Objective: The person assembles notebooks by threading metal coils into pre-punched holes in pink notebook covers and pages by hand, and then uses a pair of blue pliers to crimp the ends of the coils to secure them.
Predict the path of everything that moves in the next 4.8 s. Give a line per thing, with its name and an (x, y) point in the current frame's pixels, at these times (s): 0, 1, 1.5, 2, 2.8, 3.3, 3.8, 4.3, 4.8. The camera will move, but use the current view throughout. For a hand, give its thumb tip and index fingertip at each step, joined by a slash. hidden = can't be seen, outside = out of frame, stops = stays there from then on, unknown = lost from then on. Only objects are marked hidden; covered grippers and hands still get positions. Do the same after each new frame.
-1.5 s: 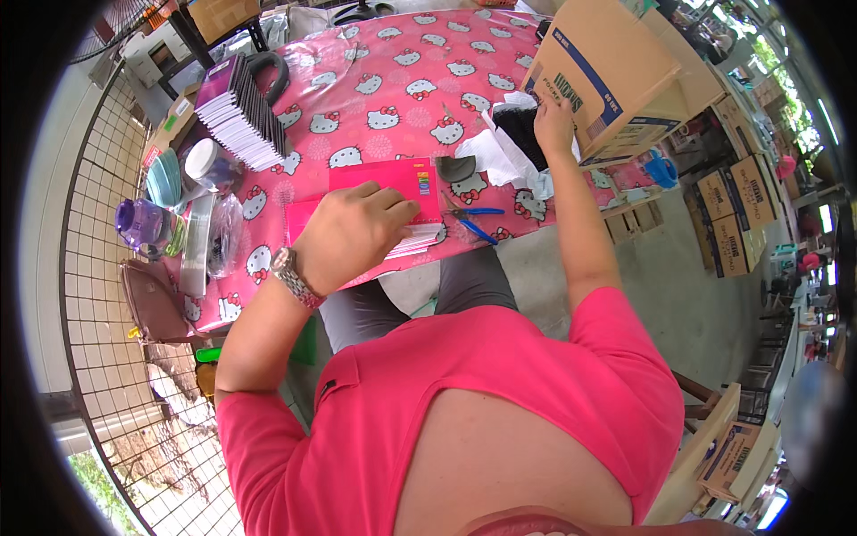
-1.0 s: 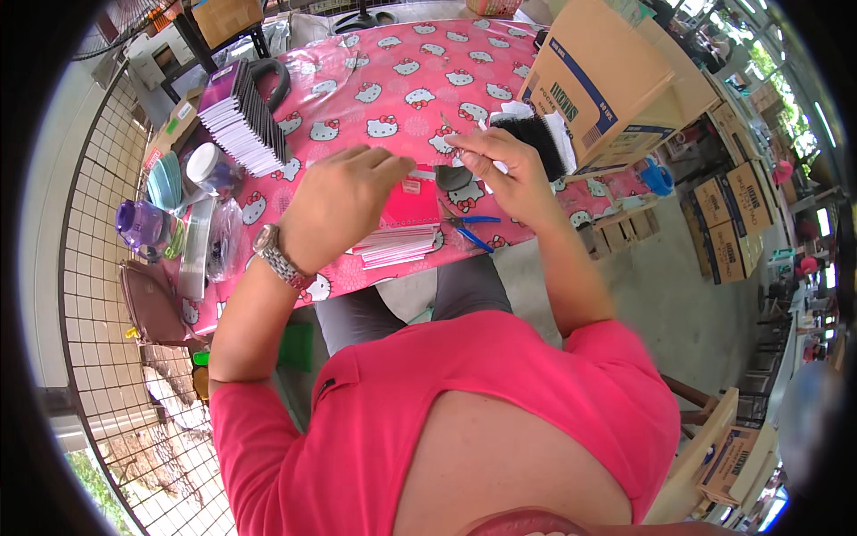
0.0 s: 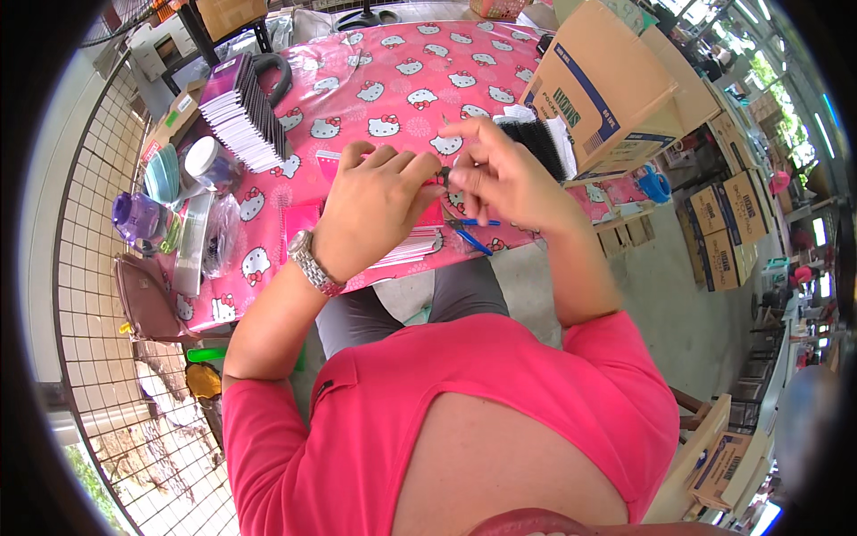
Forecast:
blue-handled pliers: (466, 232) (466, 232) (466, 232) (466, 232) (466, 232) (466, 232) (499, 206) (376, 189) (470, 200)
dark grey rubber pad: (451, 180) (451, 180) (441, 122) (468, 132) (413, 119) (454, 187) stops
pink notebook: (388, 188) (372, 193) (381, 189) (400, 189) (392, 182) (394, 156) (399, 165) (403, 136) (294, 215)
black metal spiral coil: (471, 185) (482, 199) (460, 190) (461, 173) (442, 162) (410, 123) (411, 133) (407, 120) (278, 204)
left hand: (432, 189)/(433, 170) (424, 184)/(418, 171) (414, 176)/(394, 153) (406, 172)/(383, 146) (396, 163)/(371, 139) (364, 140)/(361, 138) (369, 153)/(364, 141) (354, 158)/(358, 138) (273, 223)/(265, 220)
right hand: (460, 164)/(449, 134) (458, 124)/(453, 118) (455, 138)/(433, 121) (473, 149)/(422, 132) (444, 133)/(397, 120) (440, 197)/(451, 172) (485, 199)/(502, 172) (377, 201)/(384, 167) (464, 208)/(469, 191)

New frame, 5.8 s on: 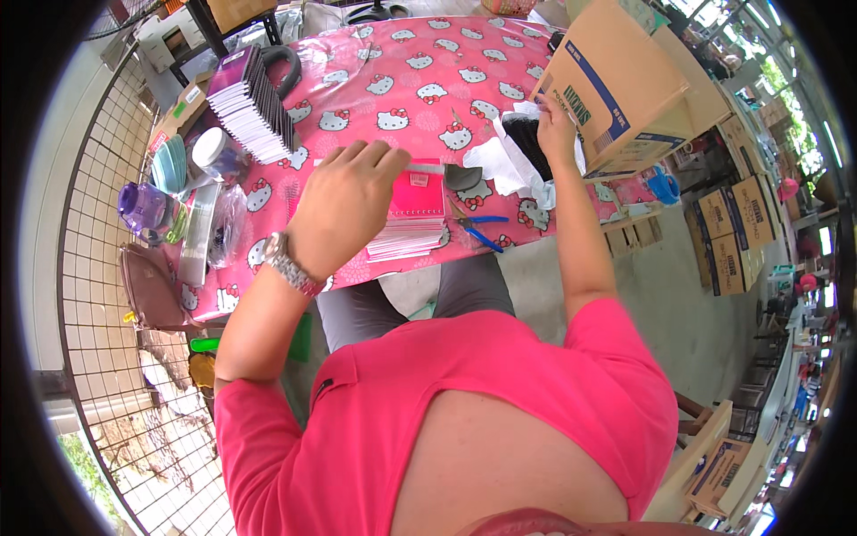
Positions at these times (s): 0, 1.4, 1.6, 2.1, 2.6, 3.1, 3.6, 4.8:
blue-handled pliers: (475, 228) (475, 228) (475, 228) (475, 228) (475, 228) (475, 228) (475, 228) (759, 272)
dark grey rubber pad: (462, 177) (462, 177) (474, 167) hidden (634, 118) (487, 104) (439, 98) (470, 179)
pink notebook: (402, 188) (389, 187) (407, 181) (404, 190) (405, 185) (401, 185) (399, 175) (395, 146)
black metal spiral coil: (540, 114) (460, 186) (480, 201) (484, 193) (463, 185) (446, 163) (422, 148) (397, 115)
left hand: (388, 183)/(400, 164) (428, 181)/(424, 170) (425, 184)/(423, 167) (423, 186)/(403, 161) (421, 187)/(399, 158) (385, 161)/(376, 143) (375, 152)/(365, 139) (344, 129)/(345, 129)
right hand: (535, 111)/(532, 102) (437, 169)/(458, 149) (436, 176)/(447, 157) (470, 172)/(432, 156) (460, 165)/(425, 144) (433, 146)/(400, 131) (423, 115)/(424, 108) (756, 255)/(747, 239)

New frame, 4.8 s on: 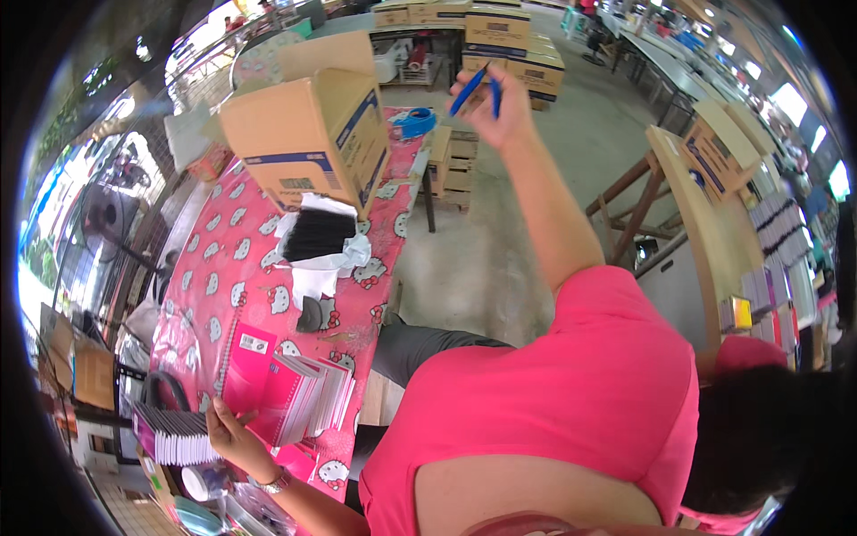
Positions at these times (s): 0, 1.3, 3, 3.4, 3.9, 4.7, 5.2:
blue-handled pliers: (475, 91) (552, 114) (465, 127) (260, 366) (258, 406) (255, 405) (276, 407)
left hand: (216, 400)/(219, 396) (221, 406)/(211, 394) (232, 407)/(231, 405) (243, 406)/(245, 408) (252, 408)/(245, 403) (251, 410)/(246, 404) (249, 407)/(239, 401)
right hand: (492, 68)/(474, 72) (576, 98)/(560, 101) (472, 105)/(461, 103) (293, 384)/(257, 348) (291, 412)/(248, 393) (286, 405)/(250, 394) (281, 415)/(280, 409)

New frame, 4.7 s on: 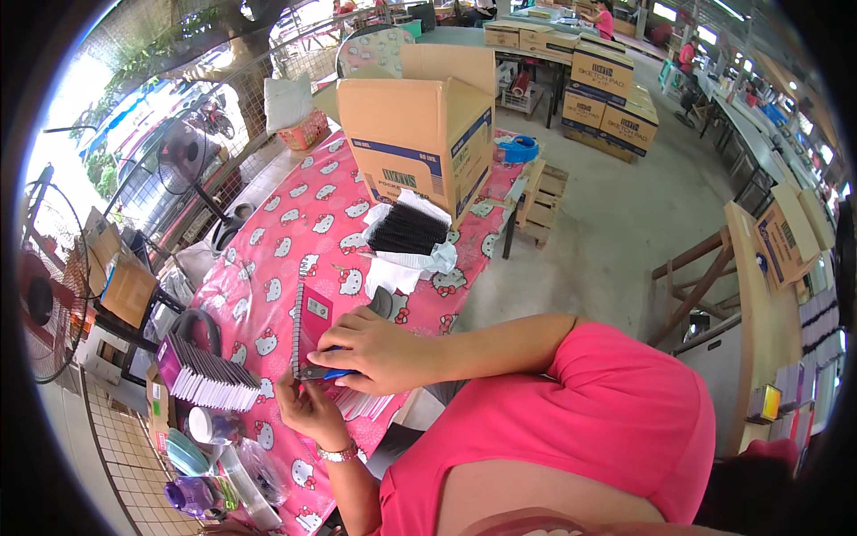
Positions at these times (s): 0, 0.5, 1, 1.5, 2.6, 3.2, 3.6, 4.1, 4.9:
blue-handled pliers: (325, 374) (344, 381) (406, 327) (406, 323) (411, 330) stops
pink notebook: (315, 326) (314, 328) (300, 335) (297, 339) (279, 351) (296, 450) (310, 426) (335, 433) (335, 433)
black metal spiral coil: (297, 326) (297, 326) (269, 318) (268, 325) (255, 345) (291, 439) (324, 430) hidden hidden
black metal spiral coil: hidden hidden hidden hidden hidden hidden hidden (405, 199) (366, 264)
left hand: (300, 376)/(298, 369) (300, 372)/(292, 364) (270, 368)/(272, 370) (271, 370)/(272, 372) (267, 393)/(262, 380) (266, 436)/(265, 432) (304, 431)/(284, 422) (302, 398)/(279, 382) (323, 350)/(315, 340)
right hand: (346, 382)/(315, 361) (337, 390)/(336, 383) (405, 343)/(400, 328) (407, 346)/(395, 335) (334, 336)/(326, 327) (328, 278)/(324, 271) (405, 238)/(405, 227) (404, 204)/(401, 201) (343, 359)/(320, 336)

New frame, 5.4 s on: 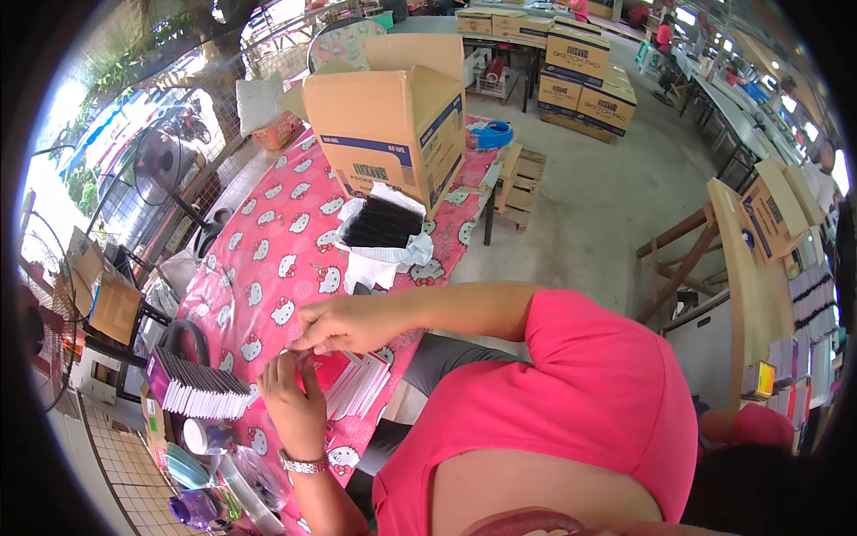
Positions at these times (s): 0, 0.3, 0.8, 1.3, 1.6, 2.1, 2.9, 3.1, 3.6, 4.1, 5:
dark grey rubber pad: (362, 289) (359, 295) (356, 303) (353, 311) (297, 301) (307, 326) (293, 315) (289, 322) (344, 330) stops
black metal spiral coil: (303, 340) (309, 341) (325, 334) (357, 323) (344, 331) (342, 330) (339, 333) (337, 336) (331, 314) (303, 325) (301, 331)
left hand: (305, 363)/(296, 355) (306, 359)/(298, 353) (312, 364)/(301, 350) (308, 358)/(295, 352) (307, 363)/(283, 361) (315, 357)/(286, 353) (297, 366)/(286, 356) (296, 365)/(286, 357) (293, 359)/(280, 354) stops
right hand: (319, 352)/(298, 352) (319, 354)/(311, 345) (330, 349)/(302, 332) (356, 323)/(346, 302) (292, 305)/(271, 313) (311, 339)/(292, 339) (297, 323)/(281, 328) (292, 334)/(277, 328) (298, 306)/(315, 305) (315, 336)/(308, 314) (307, 342)/(302, 327)

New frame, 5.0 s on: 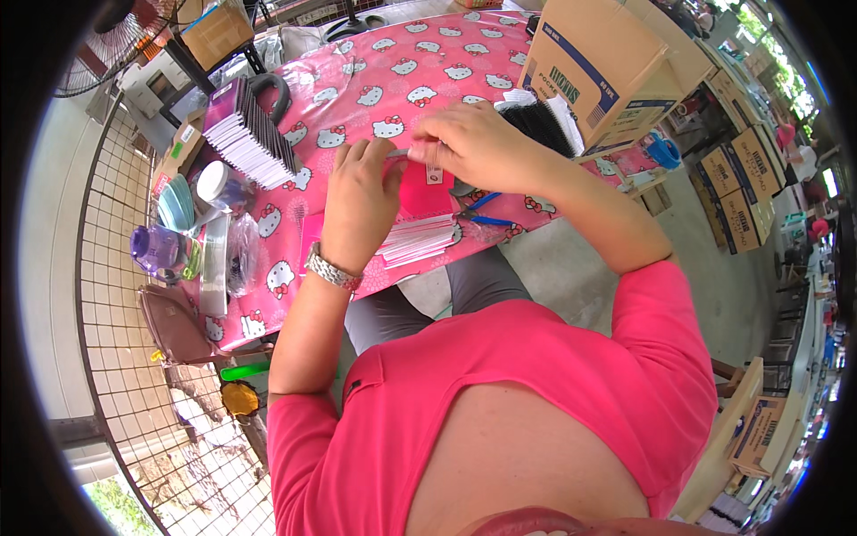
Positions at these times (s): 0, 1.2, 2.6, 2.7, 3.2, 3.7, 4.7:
blue-handled pliers: (481, 213) (481, 213) (481, 213) (481, 213) (485, 221) (380, 192) (486, 206)
dark grey rubber pad: (463, 186) (449, 115) (386, 139) (412, 118) hidden hidden (449, 169)
pink notebook: (415, 185) (412, 195) (407, 186) (406, 179) (402, 163) (409, 158) (320, 238)
black metal spiral coil: (428, 151) (471, 173) (427, 159) (422, 150) (405, 134) (412, 135) (302, 235)
left hand: (397, 164)/(392, 150) (408, 179)/(386, 160) (373, 171)/(349, 144) (369, 168)/(352, 148) (358, 152)/(355, 147) (365, 160)/(360, 154) (303, 253)/(292, 253)
right hand: (425, 166)/(433, 149) (444, 107)/(420, 115) (388, 133)/(369, 132) (393, 118)/(393, 118) (489, 224)/(493, 198) (388, 204)/(385, 156) (485, 202)/(492, 190)

